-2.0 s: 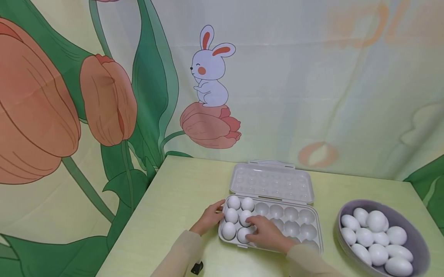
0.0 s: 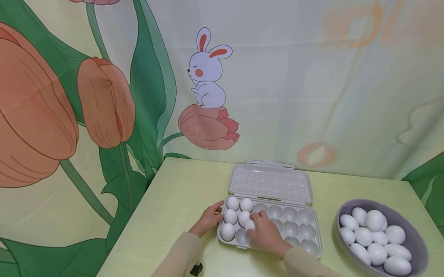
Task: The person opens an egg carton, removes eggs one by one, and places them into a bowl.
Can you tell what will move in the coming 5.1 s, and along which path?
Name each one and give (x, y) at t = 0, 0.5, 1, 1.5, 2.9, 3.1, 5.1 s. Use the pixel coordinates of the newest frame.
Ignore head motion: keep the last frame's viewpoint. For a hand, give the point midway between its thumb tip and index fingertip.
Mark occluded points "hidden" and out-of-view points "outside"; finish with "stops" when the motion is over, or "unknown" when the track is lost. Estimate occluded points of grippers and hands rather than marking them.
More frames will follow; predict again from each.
white egg: (250, 225) (269, 215) (302, 204) (347, 198) (392, 223) (392, 224) (388, 228)
right hand: (242, 214) (259, 206) (288, 195) (325, 189) (371, 213) (370, 214) (361, 201)

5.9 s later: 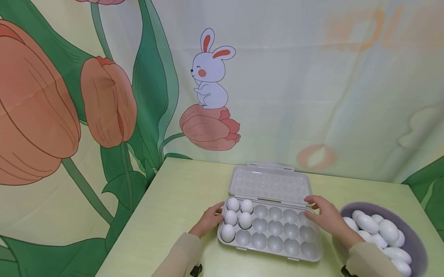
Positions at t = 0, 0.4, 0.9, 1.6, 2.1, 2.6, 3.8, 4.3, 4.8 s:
white egg: (245, 220) (245, 220) (245, 220) (245, 219) (244, 219) (247, 220) (275, 213) (307, 207) (343, 215)
right hand: (291, 198) (264, 206) (244, 210) (237, 211) (237, 212) (239, 211) (263, 204) (291, 199) (322, 206)

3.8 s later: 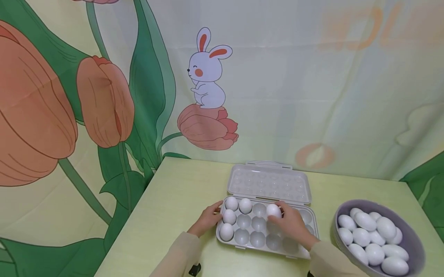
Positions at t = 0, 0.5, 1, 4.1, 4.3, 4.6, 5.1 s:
white egg: (273, 212) (305, 205) (341, 213) hidden (378, 263) stops
right hand: (261, 203) (289, 198) (320, 204) unknown

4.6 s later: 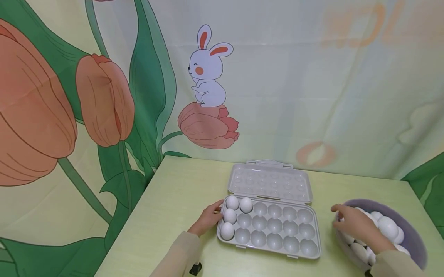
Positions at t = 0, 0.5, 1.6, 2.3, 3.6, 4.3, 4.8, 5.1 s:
white egg: (246, 205) (246, 205) (246, 205) (246, 204) (266, 203) (305, 205) (346, 211) (362, 216)
right hand: (315, 209) (270, 203) (241, 195) (238, 198) (257, 196) (289, 198) (324, 202) (340, 207)

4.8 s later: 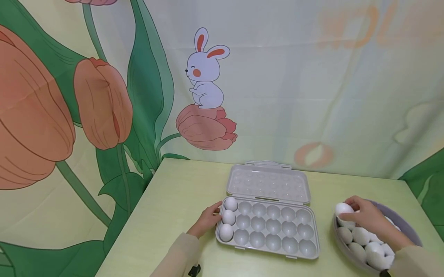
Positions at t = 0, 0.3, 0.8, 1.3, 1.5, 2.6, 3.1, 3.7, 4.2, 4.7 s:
white egg: (344, 211) (359, 215) (382, 232) (389, 243) (388, 245) hidden hidden (389, 247) stops
right hand: (322, 202) (339, 206) (357, 220) (362, 227) (362, 230) unknown

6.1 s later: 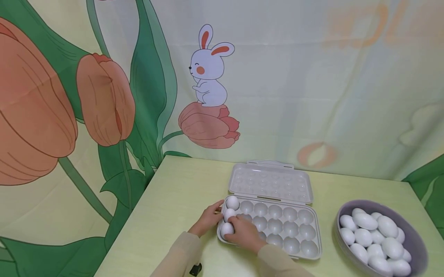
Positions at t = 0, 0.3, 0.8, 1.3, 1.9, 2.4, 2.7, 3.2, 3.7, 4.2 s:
white egg: (227, 230) (226, 230) (227, 230) (230, 229) (235, 230) (245, 224) (260, 217) (291, 205) (330, 200) (352, 202)
right hand: (221, 219) (221, 220) (221, 220) (224, 220) (228, 220) (237, 215) (250, 207) (277, 196) (311, 191) (332, 192)

